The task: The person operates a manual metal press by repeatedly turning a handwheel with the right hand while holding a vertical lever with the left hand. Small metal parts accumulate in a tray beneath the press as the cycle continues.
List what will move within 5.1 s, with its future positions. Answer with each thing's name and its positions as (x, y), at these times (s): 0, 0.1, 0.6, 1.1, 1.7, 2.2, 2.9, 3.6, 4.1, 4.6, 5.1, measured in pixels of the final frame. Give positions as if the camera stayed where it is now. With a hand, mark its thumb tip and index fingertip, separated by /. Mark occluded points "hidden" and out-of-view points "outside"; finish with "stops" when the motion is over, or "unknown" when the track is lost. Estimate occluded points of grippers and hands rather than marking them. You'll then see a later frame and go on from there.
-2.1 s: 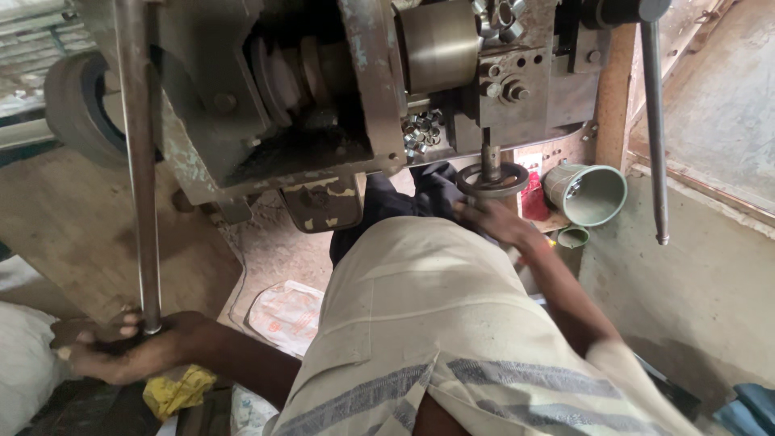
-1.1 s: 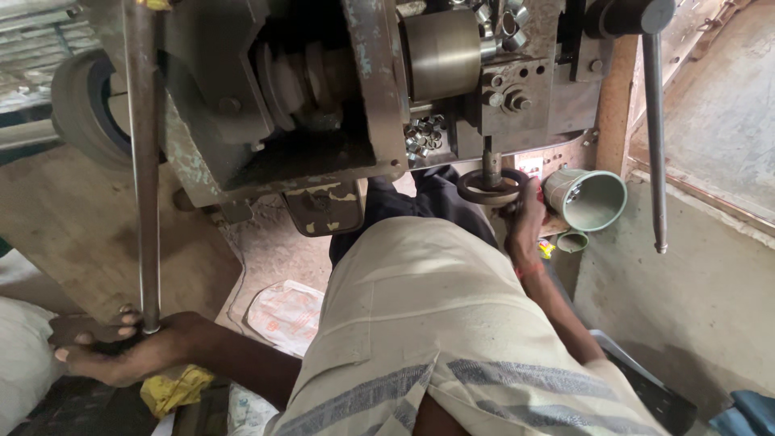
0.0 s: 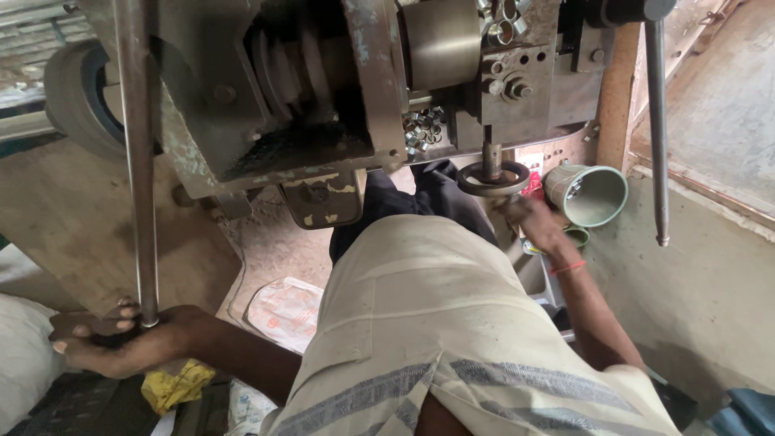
left hand: (79, 357)/(64, 321) (102, 342)/(65, 339) (79, 363)/(84, 326) (93, 343)/(54, 341) (112, 320)/(68, 346) (115, 323)/(74, 347) (70, 358)/(75, 323) (74, 358)/(63, 325) (109, 327)/(64, 350) (81, 350)/(70, 324) (110, 325)/(71, 349)
right hand: (505, 208)/(497, 206) (468, 208)/(464, 203) (475, 205)/(469, 196) (521, 180)/(499, 193) (522, 178)/(503, 178) (499, 213)/(484, 207) (502, 193)/(493, 187) (549, 162)/(514, 165) (525, 174)/(499, 179) (498, 210)/(487, 211) (466, 199)/(456, 189)

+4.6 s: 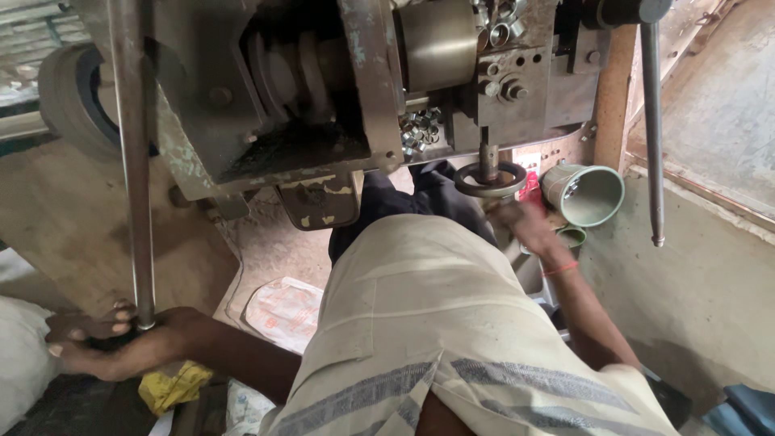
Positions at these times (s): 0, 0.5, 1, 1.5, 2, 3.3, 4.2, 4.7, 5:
left hand: (76, 356)/(64, 329) (105, 330)/(65, 355) (65, 361)/(74, 331) (107, 337)/(59, 358) (74, 362)/(51, 339) (98, 340)/(55, 343) (85, 346)/(53, 344) (118, 330)/(72, 345) (99, 327)/(57, 344)
right hand: (495, 212)/(484, 213) (463, 202)/(454, 191) (482, 196)/(468, 198) (543, 167)/(508, 172) (474, 187)/(468, 185) (501, 188)/(489, 187) (451, 192)/(455, 188) (471, 190)/(463, 183) (461, 203)/(460, 198)

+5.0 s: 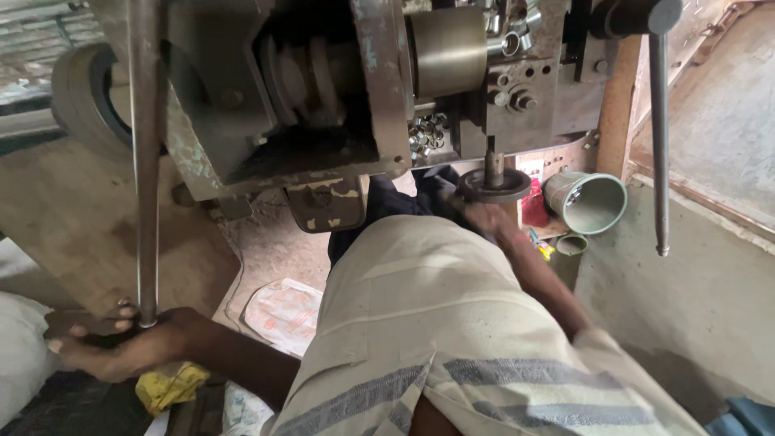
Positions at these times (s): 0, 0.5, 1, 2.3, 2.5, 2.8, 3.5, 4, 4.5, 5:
left hand: (100, 320)/(58, 336) (78, 347)/(82, 323) (78, 348)/(71, 326) (72, 359)/(62, 324) (70, 358)/(75, 319) (90, 342)/(53, 337) (106, 323)/(64, 346) (106, 318)/(55, 338) (94, 338)/(60, 336) (75, 354)/(66, 323)
right hand: (464, 203)/(464, 198) (490, 188)/(482, 207) (551, 164)/(514, 169) (476, 212)/(469, 201) (492, 189)/(494, 181) (520, 182)/(496, 181) (550, 176)/(513, 185) (508, 213)/(493, 213) (471, 201)/(461, 191) (472, 198)/(465, 204)

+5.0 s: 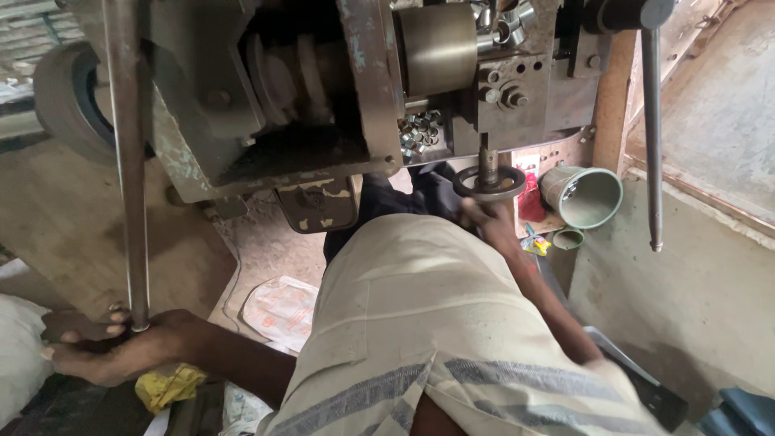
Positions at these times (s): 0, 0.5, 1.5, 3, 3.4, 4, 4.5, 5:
left hand: (71, 358)/(62, 327) (57, 358)/(70, 325) (116, 324)/(80, 338) (70, 359)/(68, 326) (93, 344)/(50, 343) (62, 362)/(79, 326) (53, 356)/(80, 321) (70, 361)/(78, 327)
right hand: (469, 196)/(462, 203) (545, 167)/(507, 174) (484, 186)/(471, 182) (478, 191)/(473, 194) (501, 216)/(479, 210) (468, 202)/(465, 198) (519, 178)/(488, 193) (549, 167)/(516, 187)

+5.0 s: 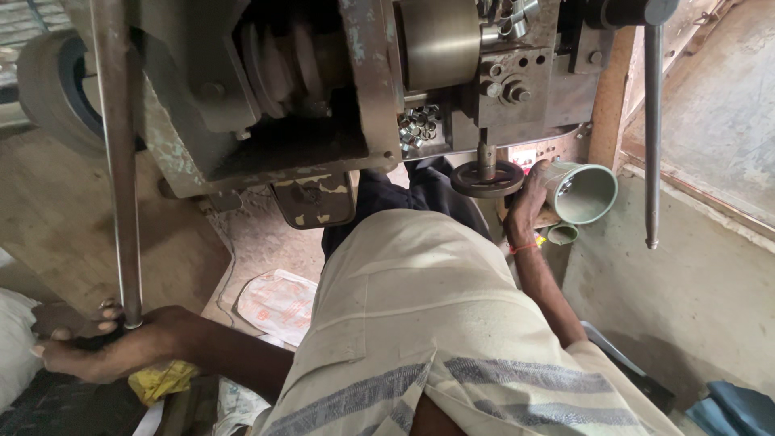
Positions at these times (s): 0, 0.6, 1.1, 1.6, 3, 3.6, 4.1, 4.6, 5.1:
left hand: (61, 358)/(68, 323) (65, 354)/(57, 317) (76, 340)/(38, 330) (45, 350)/(58, 316) (84, 337)/(43, 332) (50, 356)/(56, 315) (49, 352)/(62, 317) (60, 359)/(72, 318) (104, 330)/(57, 339)
right hand: (547, 163)/(514, 183) (508, 194)/(498, 201) (474, 189)/(465, 178) (469, 189)/(467, 187) (461, 208)/(458, 201) (498, 197)/(487, 192) (534, 173)/(503, 172) (533, 165)/(505, 175) (503, 196)/(493, 196)

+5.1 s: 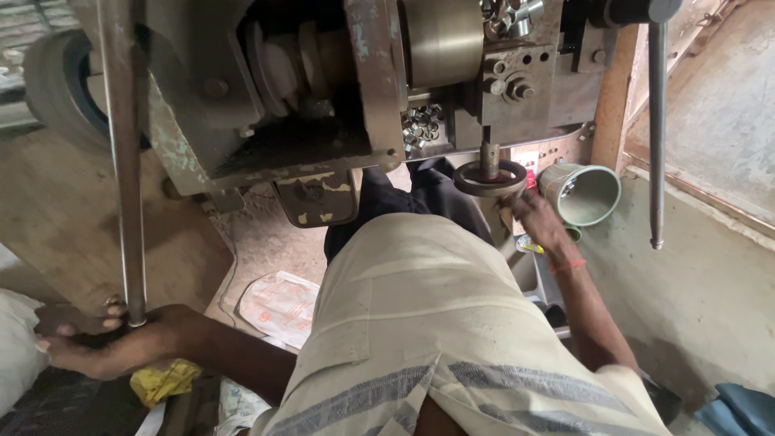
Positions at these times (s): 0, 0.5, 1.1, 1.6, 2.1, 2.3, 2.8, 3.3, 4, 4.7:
left hand: (108, 328)/(61, 336) (60, 355)/(54, 323) (52, 353)/(62, 314) (66, 349)/(67, 317) (64, 356)/(58, 318) (61, 356)/(71, 320) (70, 351)/(63, 329) (58, 353)/(59, 322) (93, 331)/(74, 322) (111, 311)/(69, 337)
right hand: (506, 197)/(496, 197) (485, 188)/(467, 181) (508, 180)/(488, 183) (552, 163)/(515, 171) (484, 178)/(473, 175) (509, 201)/(489, 200) (461, 193)/(460, 181) (480, 193)/(471, 198) (546, 164)/(515, 178) (455, 201)/(462, 195)

